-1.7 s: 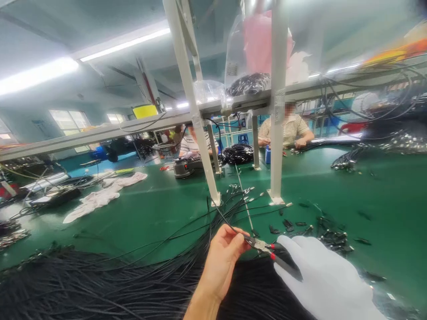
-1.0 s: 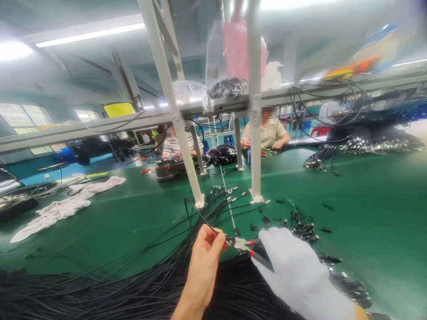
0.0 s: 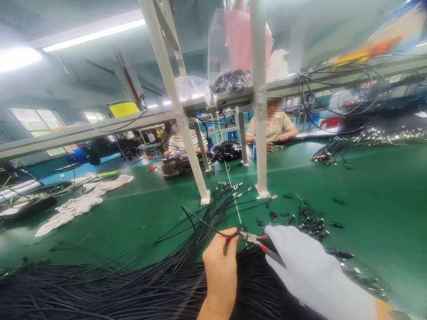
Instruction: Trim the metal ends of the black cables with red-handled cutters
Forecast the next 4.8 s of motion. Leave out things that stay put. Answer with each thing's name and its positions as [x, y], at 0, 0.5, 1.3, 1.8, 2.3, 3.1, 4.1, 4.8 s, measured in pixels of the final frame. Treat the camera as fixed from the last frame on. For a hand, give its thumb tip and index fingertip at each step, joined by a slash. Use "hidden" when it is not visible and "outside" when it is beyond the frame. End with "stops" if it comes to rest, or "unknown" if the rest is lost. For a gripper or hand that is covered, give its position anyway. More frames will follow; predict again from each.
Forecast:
red-handled cutters: [263, 244] [262, 245] [261, 244] [261, 244] [260, 248] [265, 245] [296, 201] [265, 246]
short black cable with metal plug: [223, 235] [221, 250] [219, 228] [227, 234] [233, 239] [239, 238] [244, 234] [241, 249]
left hand: [236, 236]/[238, 231] [237, 241]/[242, 229] [231, 225]/[234, 228] [232, 227]/[233, 231] [240, 229]/[239, 240] [247, 243]/[245, 257] [246, 243]/[242, 258] [238, 256]/[232, 265]
right hand: [270, 248]/[269, 232] [269, 250]/[276, 246] [271, 245]/[275, 246] [266, 245]/[264, 229] [266, 247]/[261, 228] [271, 249]/[270, 239] [297, 212]/[288, 203] [272, 241]/[264, 224]

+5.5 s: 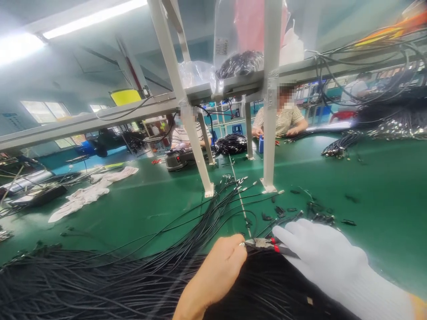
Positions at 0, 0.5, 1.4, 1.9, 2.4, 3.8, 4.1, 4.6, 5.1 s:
red-handled cutters: [274, 244] [276, 252] [272, 235] [269, 239] [269, 244] [275, 245] [278, 241] [284, 236] [282, 241]
short black cable with metal plug: [246, 243] [249, 239] [246, 227] [240, 228] [238, 231] [246, 236] [253, 237] [253, 231] [259, 240]
left hand: [241, 246]/[236, 260] [243, 240]/[239, 257] [248, 227]/[248, 247] [246, 236]/[249, 246] [245, 254]/[243, 244] [257, 248]/[257, 264] [264, 248]/[260, 278] [254, 240]/[248, 261] [257, 247]/[245, 268]
right hand: [282, 242]/[280, 238] [284, 257]/[296, 273] [277, 235]/[282, 213] [274, 237]/[279, 218] [275, 239]/[277, 222] [281, 239]/[276, 223] [279, 234]/[275, 223] [286, 229]/[282, 206] [283, 237]/[282, 223]

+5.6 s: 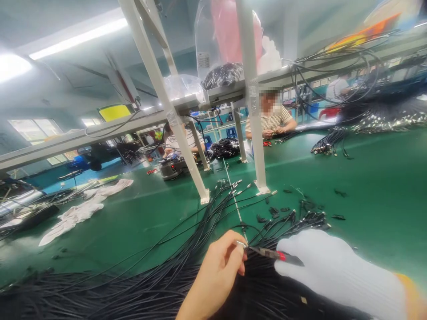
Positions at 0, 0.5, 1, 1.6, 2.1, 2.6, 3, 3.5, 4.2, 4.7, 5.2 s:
red-handled cutters: [280, 256] [281, 272] [270, 252] hidden hidden hidden [275, 242] [272, 244] [273, 247] [271, 250] [272, 253]
short black cable with metal plug: [248, 245] [241, 254] [241, 247] [240, 250] [239, 249] [242, 252] [247, 247] [239, 235] [238, 232] [232, 234] [232, 232]
left hand: [243, 244]/[248, 252] [243, 251]/[244, 259] [238, 236]/[242, 247] [242, 243]/[247, 254] [245, 251]/[250, 254] [243, 251]/[249, 253] [244, 245]/[246, 245] [242, 238]/[240, 232] [246, 239]/[244, 233] [236, 236]/[235, 231] [238, 234]/[236, 234]
right hand: [280, 259]/[296, 271] [283, 299]/[293, 309] [274, 248]/[276, 229] unknown

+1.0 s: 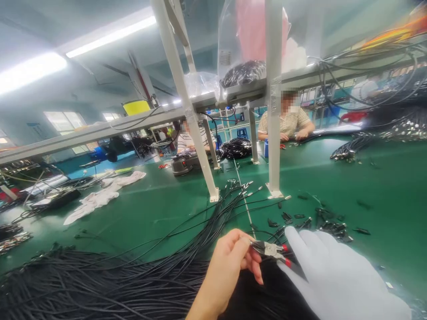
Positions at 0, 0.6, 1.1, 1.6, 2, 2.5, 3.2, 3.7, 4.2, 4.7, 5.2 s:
red-handled cutters: [284, 255] hidden hidden hidden [289, 246] [285, 248] [287, 251] [285, 254] [285, 258] [301, 290] [291, 273]
short black cable with metal plug: [254, 246] [254, 249] [253, 248] [254, 252] [259, 247] [253, 235] [252, 231] [245, 233] [246, 231] [252, 249] [255, 239]
left hand: [252, 235]/[255, 247] [257, 243]/[261, 254] [260, 251]/[263, 255] [255, 251]/[261, 254] [257, 245]/[258, 246] [256, 237]/[253, 231] [260, 239]/[257, 233] [251, 235]/[248, 230] [253, 233]/[250, 233] [256, 250]/[254, 250] [257, 238]/[260, 238]

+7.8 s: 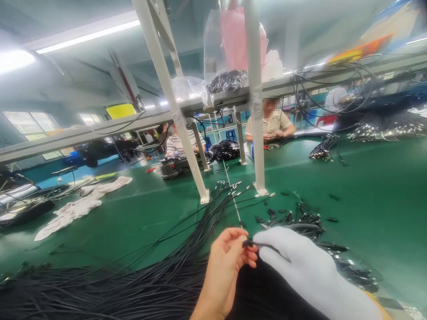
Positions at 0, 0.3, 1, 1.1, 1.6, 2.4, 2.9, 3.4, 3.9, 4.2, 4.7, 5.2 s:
red-handled cutters: [286, 228] [286, 228] [286, 228] [286, 228] [286, 228] [286, 228] [286, 228] [286, 228] [283, 231] [282, 233] [280, 235] hidden
short black cable with metal plug: [254, 244] [258, 231] [257, 245] [256, 245] [251, 244] [251, 242] [257, 232] [251, 238] [264, 244] [259, 244] [221, 217] [246, 242]
left hand: [247, 235]/[246, 235] [248, 244]/[257, 234] [253, 247]/[263, 245] [251, 246]/[261, 246] [245, 240]/[254, 244] [244, 242]/[250, 250] [227, 230]/[226, 228] [262, 241]/[266, 239] [265, 251]/[276, 259] [264, 246]/[271, 265] [226, 223]/[233, 227] [245, 241]/[254, 253]
right hand: [266, 244]/[257, 240] [267, 234]/[281, 260] [269, 248]/[274, 265] [272, 249]/[272, 264] [268, 248]/[264, 255] [266, 246]/[259, 247] [263, 237]/[269, 258] [256, 245]/[265, 270] [270, 235]/[262, 240] [268, 239]/[261, 244] [293, 248]/[295, 252] unknown

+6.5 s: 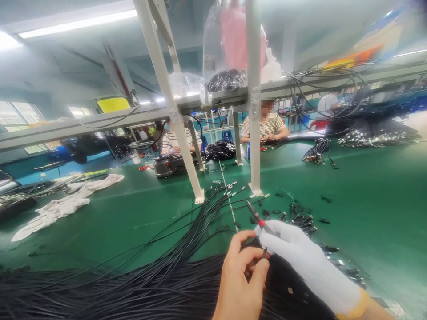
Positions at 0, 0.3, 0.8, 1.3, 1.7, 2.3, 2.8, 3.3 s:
red-handled cutters: [261, 223] [260, 225] [259, 228] [258, 235] [261, 233] [260, 235] stops
short black cable with metal plug: [265, 254] [267, 255] [234, 230] stops
left hand: [268, 260]/[274, 265] [268, 263]/[272, 267] [236, 236]/[242, 236] [234, 239]/[243, 241] [234, 240]/[244, 241] [234, 238]/[242, 243] [232, 235]/[241, 237] [233, 236]/[242, 241]
right hand: [259, 235]/[257, 239] [258, 236]/[260, 247] [266, 239]/[263, 239] [266, 241]/[264, 241] [268, 236]/[268, 239] [265, 236]/[267, 243] [263, 245]/[265, 252] [264, 241]/[267, 249]

